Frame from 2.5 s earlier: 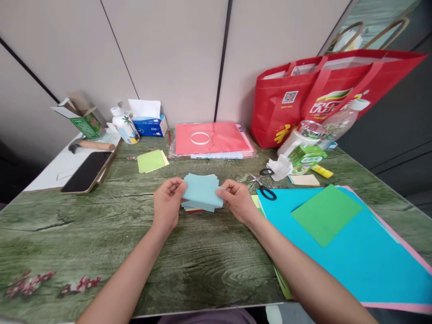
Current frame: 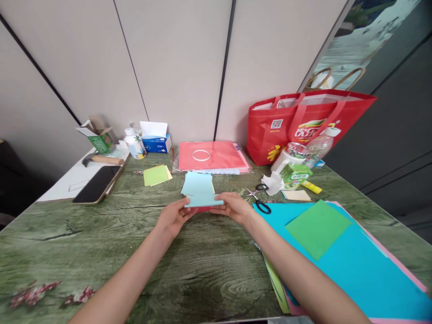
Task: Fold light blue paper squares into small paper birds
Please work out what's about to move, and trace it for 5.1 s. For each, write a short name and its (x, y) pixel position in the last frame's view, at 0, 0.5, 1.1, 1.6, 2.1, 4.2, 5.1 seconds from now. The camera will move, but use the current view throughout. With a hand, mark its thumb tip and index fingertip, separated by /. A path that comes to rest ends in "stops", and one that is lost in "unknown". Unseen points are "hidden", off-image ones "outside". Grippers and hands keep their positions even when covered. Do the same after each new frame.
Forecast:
light blue paper square: (204, 202) (209, 219) (209, 218) (211, 218) (209, 217) (211, 223) (211, 223)
stack of colored paper squares: (198, 184) (198, 184) (198, 184) (198, 184) (198, 184) (197, 185) (202, 173)
left hand: (189, 200)/(188, 200) (194, 217)/(200, 216) (196, 220)/(200, 223) (206, 226)/(208, 221) (211, 272)/(206, 225) (197, 207)/(195, 199) (197, 203)/(186, 181)
right hand: (213, 198)/(217, 199) (220, 215)/(221, 217) (221, 214)/(220, 212) (223, 218)/(213, 219) (219, 240)/(209, 226) (202, 181)/(206, 179) (209, 178)/(209, 171)

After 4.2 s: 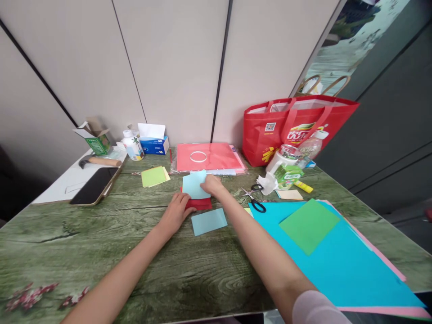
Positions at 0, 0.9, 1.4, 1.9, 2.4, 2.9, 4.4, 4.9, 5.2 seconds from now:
light blue paper square: (209, 221) (209, 221) (209, 221) (209, 221) (209, 221) (209, 214) (206, 209) (204, 205) (201, 204)
stack of colored paper squares: (195, 185) (200, 174) (192, 189) (200, 186) (215, 170) (218, 169) (219, 178) stops
left hand: (195, 207)/(193, 199) (195, 203)/(184, 182) (185, 195)/(184, 191) (187, 191)/(187, 183) (199, 202)/(194, 183) (200, 221)/(205, 215) (209, 238)/(202, 216) (198, 218)/(198, 215) (196, 216)/(196, 214)
right hand: (200, 182)/(203, 180) (207, 178)/(207, 172) (202, 189)/(202, 183) (206, 189)/(210, 176) (219, 179)/(219, 171) (228, 173)/(227, 168) (220, 223)/(215, 221) (226, 209)/(222, 211) (222, 209)/(223, 213)

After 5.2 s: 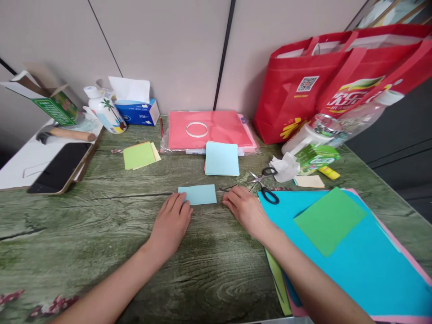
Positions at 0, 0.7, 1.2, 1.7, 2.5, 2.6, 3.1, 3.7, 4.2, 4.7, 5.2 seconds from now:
light blue paper square: (198, 194) (193, 189) (179, 176) (188, 189) (186, 186) (185, 198) (186, 210) (177, 200) (153, 184) (173, 196) (202, 199)
left hand: (190, 210)/(191, 206) (187, 206)/(187, 196) (168, 193)/(173, 184) (170, 200)/(179, 203) (168, 193)/(176, 189) (166, 193)/(174, 193) (191, 215)/(186, 191) (174, 205)/(174, 199) (150, 180)/(153, 179) (173, 194)/(154, 169) (198, 200)/(191, 180)
right hand: (224, 200)/(224, 204) (224, 206)/(225, 210) outside/(281, 310) (204, 236)/(207, 204) (202, 215)/(198, 197) (202, 216)/(196, 199) (207, 214)/(196, 207) (201, 222)/(191, 202) (187, 252)/(185, 222) (209, 207)/(205, 207) (213, 207)/(214, 188)

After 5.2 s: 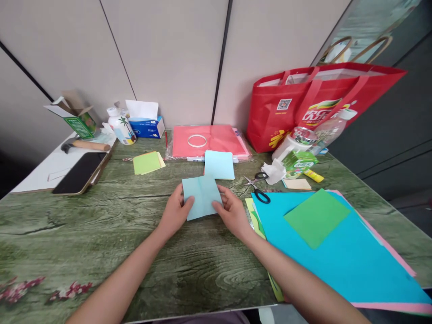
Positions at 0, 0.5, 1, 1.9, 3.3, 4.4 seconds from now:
left hand: (198, 196)/(192, 181) (193, 199)/(200, 186) (200, 212)/(204, 209) (203, 226)/(203, 218) (209, 251)/(216, 240) (208, 239)/(214, 224)
right hand: (211, 202)/(212, 187) (221, 198)/(215, 192) (220, 200)/(212, 194) (210, 215)/(212, 218) (215, 203)/(205, 203) (217, 207)/(206, 202)

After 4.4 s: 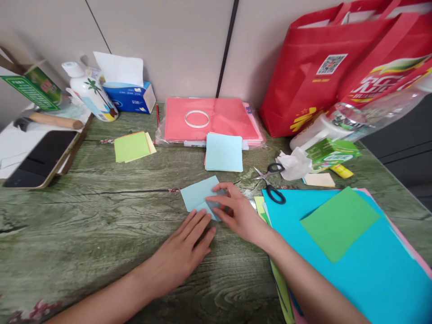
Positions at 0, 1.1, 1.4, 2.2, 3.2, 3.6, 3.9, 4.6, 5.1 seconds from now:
left hand: (206, 248)/(215, 230) (196, 244)/(211, 230) (199, 245)/(211, 231) (199, 245)/(212, 230) (199, 245)/(211, 231) (199, 246)/(212, 231) (199, 246)/(212, 232) (200, 245)/(212, 230) (206, 244)/(211, 220)
right hand: (219, 209)/(206, 203) (220, 219)/(205, 202) (220, 214)/(204, 205) (222, 217)/(206, 206) (219, 218)/(205, 205) stops

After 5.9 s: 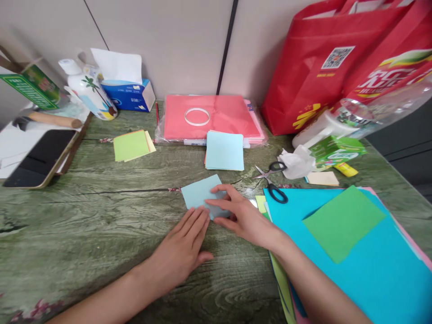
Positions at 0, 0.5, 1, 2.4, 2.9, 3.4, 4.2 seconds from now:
left hand: (213, 256)/(213, 219) (213, 254)/(213, 220) (213, 253)/(213, 221) (212, 249)/(207, 220) (211, 245)/(205, 221) (194, 227)/(205, 218) (189, 221)/(191, 210)
right hand: (218, 218)/(204, 205) (217, 219)/(207, 209) (216, 213)/(208, 208) (214, 218)/(211, 219) stops

